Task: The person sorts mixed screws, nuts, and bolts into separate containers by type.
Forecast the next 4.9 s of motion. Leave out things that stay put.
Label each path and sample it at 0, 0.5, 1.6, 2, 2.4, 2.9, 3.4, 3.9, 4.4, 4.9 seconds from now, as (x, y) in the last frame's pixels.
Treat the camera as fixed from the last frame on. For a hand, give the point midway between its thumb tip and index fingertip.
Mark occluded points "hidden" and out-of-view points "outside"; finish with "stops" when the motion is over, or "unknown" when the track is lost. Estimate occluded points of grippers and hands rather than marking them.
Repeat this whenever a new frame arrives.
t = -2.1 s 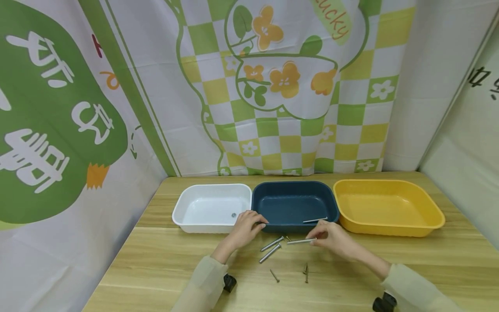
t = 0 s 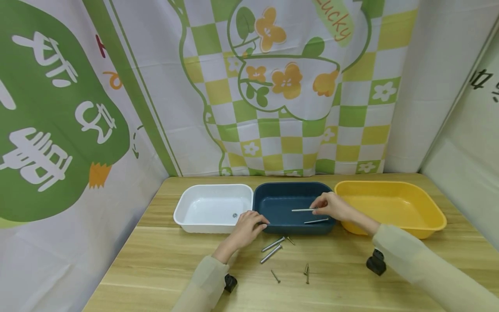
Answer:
right hand: (314, 210) (311, 207) (310, 210) (308, 213) (305, 218) (299, 224) (292, 235) (288, 243) (285, 248) (283, 248)

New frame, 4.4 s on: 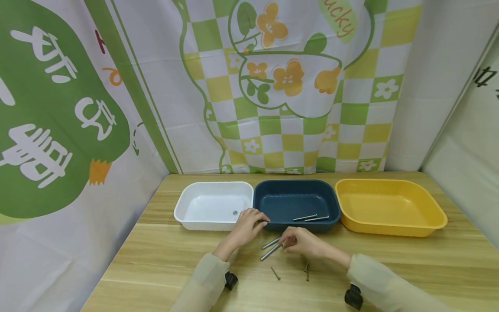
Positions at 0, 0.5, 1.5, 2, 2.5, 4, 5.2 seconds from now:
long silver bolt: (271, 251) (271, 251) (274, 254) (274, 254) (273, 255) (280, 248) (287, 238)
right hand: (285, 246) (283, 246) (282, 249) (283, 249) (283, 250) (290, 244) (298, 235)

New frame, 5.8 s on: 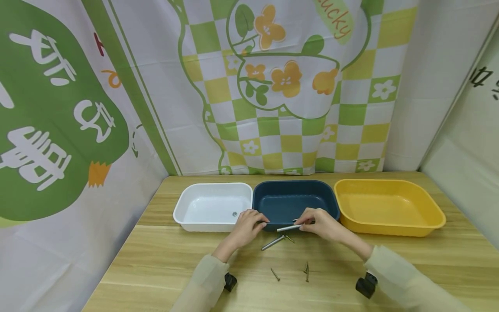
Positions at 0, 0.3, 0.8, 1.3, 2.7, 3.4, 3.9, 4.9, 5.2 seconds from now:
long silver bolt: (289, 228) (292, 222) (294, 217) (295, 212) (296, 212) (286, 204) stops
right hand: (300, 225) (302, 220) (305, 215) (305, 210) (305, 203) (303, 207) (302, 212) (291, 232) (288, 238)

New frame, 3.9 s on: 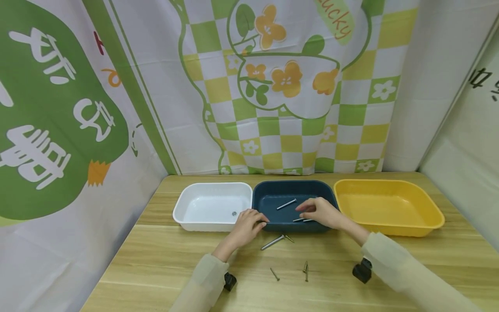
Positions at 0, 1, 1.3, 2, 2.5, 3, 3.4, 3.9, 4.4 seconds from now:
long silver bolt: (272, 243) (272, 243) (272, 243) (272, 243) (272, 244) (273, 247) (276, 250) (277, 255) (276, 255)
right hand: (302, 212) (291, 232) (288, 238) (283, 243) (283, 244) (286, 247) (287, 249) stops

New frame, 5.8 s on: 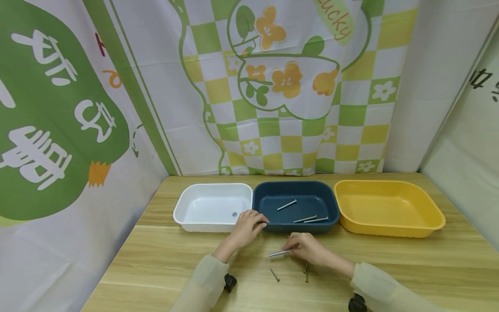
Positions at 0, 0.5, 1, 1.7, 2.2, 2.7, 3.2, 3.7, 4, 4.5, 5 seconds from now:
long silver bolt: (281, 253) (285, 248) (289, 244) (293, 233) (294, 224) (296, 216) (299, 209) (300, 206) (299, 205) (300, 212) (301, 208)
right hand: (289, 250) (295, 245) (299, 241) (302, 231) (303, 224) (305, 215) (308, 209) (308, 205) (307, 204) (305, 202) (310, 205)

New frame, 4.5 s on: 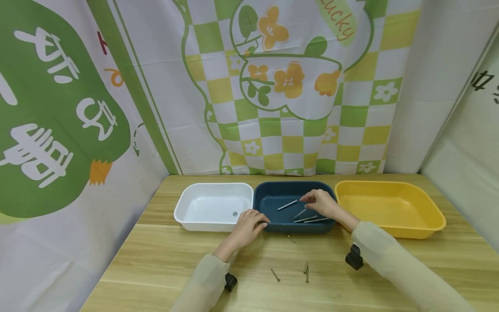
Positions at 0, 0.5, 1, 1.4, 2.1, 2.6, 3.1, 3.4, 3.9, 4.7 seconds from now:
left hand: (272, 222) (272, 222) (274, 221) (279, 230) (282, 247) (282, 255) (281, 264) (280, 268) (280, 272) (281, 274)
right hand: (306, 202) (311, 205) (324, 208) (337, 210) (364, 216) (381, 219) (395, 224) (402, 227) stops

